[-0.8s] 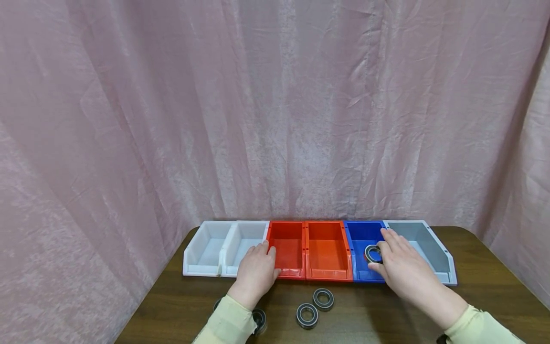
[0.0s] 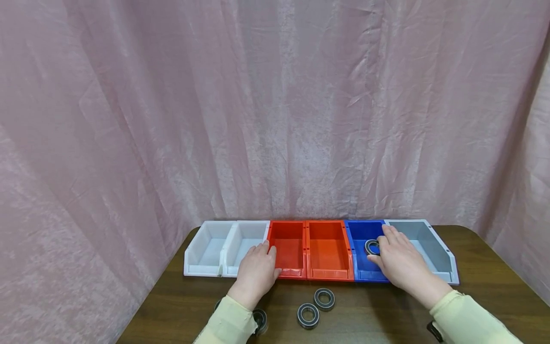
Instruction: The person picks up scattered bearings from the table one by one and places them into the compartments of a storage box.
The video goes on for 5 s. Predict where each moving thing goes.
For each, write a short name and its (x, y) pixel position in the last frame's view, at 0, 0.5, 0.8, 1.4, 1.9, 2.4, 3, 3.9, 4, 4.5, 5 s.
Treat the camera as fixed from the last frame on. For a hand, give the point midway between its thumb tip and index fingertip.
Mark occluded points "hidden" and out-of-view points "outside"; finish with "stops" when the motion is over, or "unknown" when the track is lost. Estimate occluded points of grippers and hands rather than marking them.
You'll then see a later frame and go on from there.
steel ball bearing with black seal: (374, 248) (372, 248) (371, 249) (370, 251) (369, 252) (370, 253) (370, 254) (369, 257) stops
right hand: (370, 249) (369, 247) (368, 248) (367, 248) (366, 250) (367, 251) (366, 251) (364, 255) (364, 256) (364, 260) (361, 251)

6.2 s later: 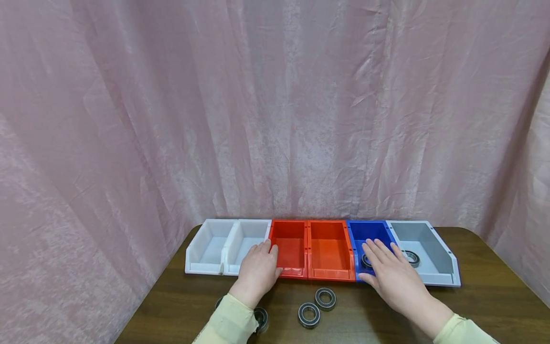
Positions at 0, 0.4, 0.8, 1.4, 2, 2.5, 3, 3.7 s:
right hand: (357, 260) (351, 267) (345, 275) (339, 281) (335, 285) (331, 291) (321, 301) (315, 309)

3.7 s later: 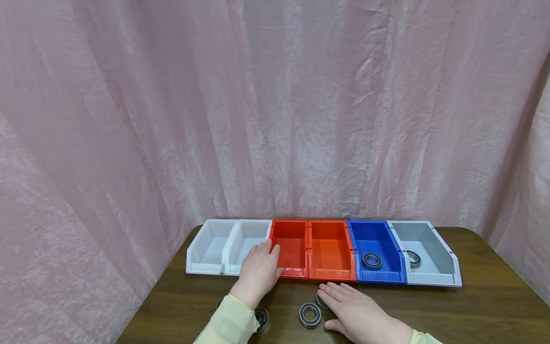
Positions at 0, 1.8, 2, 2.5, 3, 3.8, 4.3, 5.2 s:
steel ball bearing with black seal: (325, 298) (329, 301) (329, 301) (331, 305) (334, 308) (335, 304) (336, 293) (340, 281)
right hand: (316, 309) (321, 302) (321, 302) (324, 306) (325, 308) (327, 306) (329, 293) (332, 282)

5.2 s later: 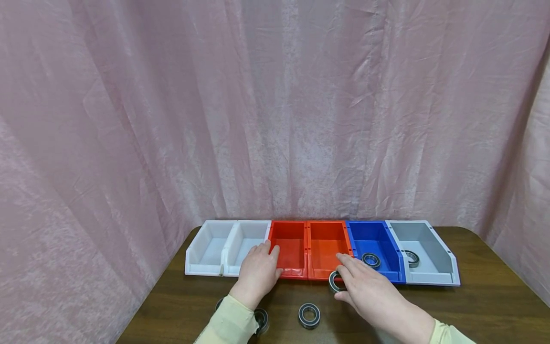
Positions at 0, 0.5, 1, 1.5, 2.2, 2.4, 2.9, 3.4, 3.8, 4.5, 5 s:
steel ball bearing with black seal: (339, 281) (342, 278) (346, 274) (351, 266) (360, 246) (358, 243) (347, 240) (334, 241) (330, 243) (326, 247) (326, 247)
right hand: (331, 282) (334, 278) (339, 274) (345, 266) (353, 247) (352, 244) (342, 241) (330, 241) (325, 243) (322, 246) (321, 247)

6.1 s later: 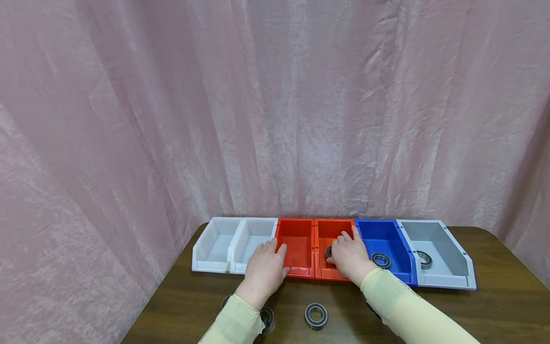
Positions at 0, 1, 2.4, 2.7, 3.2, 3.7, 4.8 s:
right hand: (329, 253) (329, 259) (333, 248) (336, 252) (341, 256) (342, 259) (346, 263)

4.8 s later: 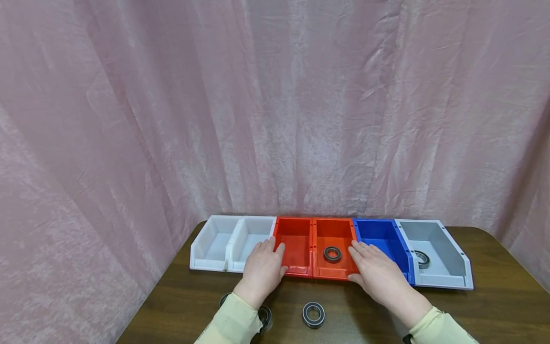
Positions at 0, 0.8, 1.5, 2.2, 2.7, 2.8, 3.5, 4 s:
left hand: (283, 257) (283, 257) (283, 257) (282, 256) (285, 258) (287, 259) (301, 281) (314, 304)
right hand: (344, 262) (349, 260) (351, 255) stops

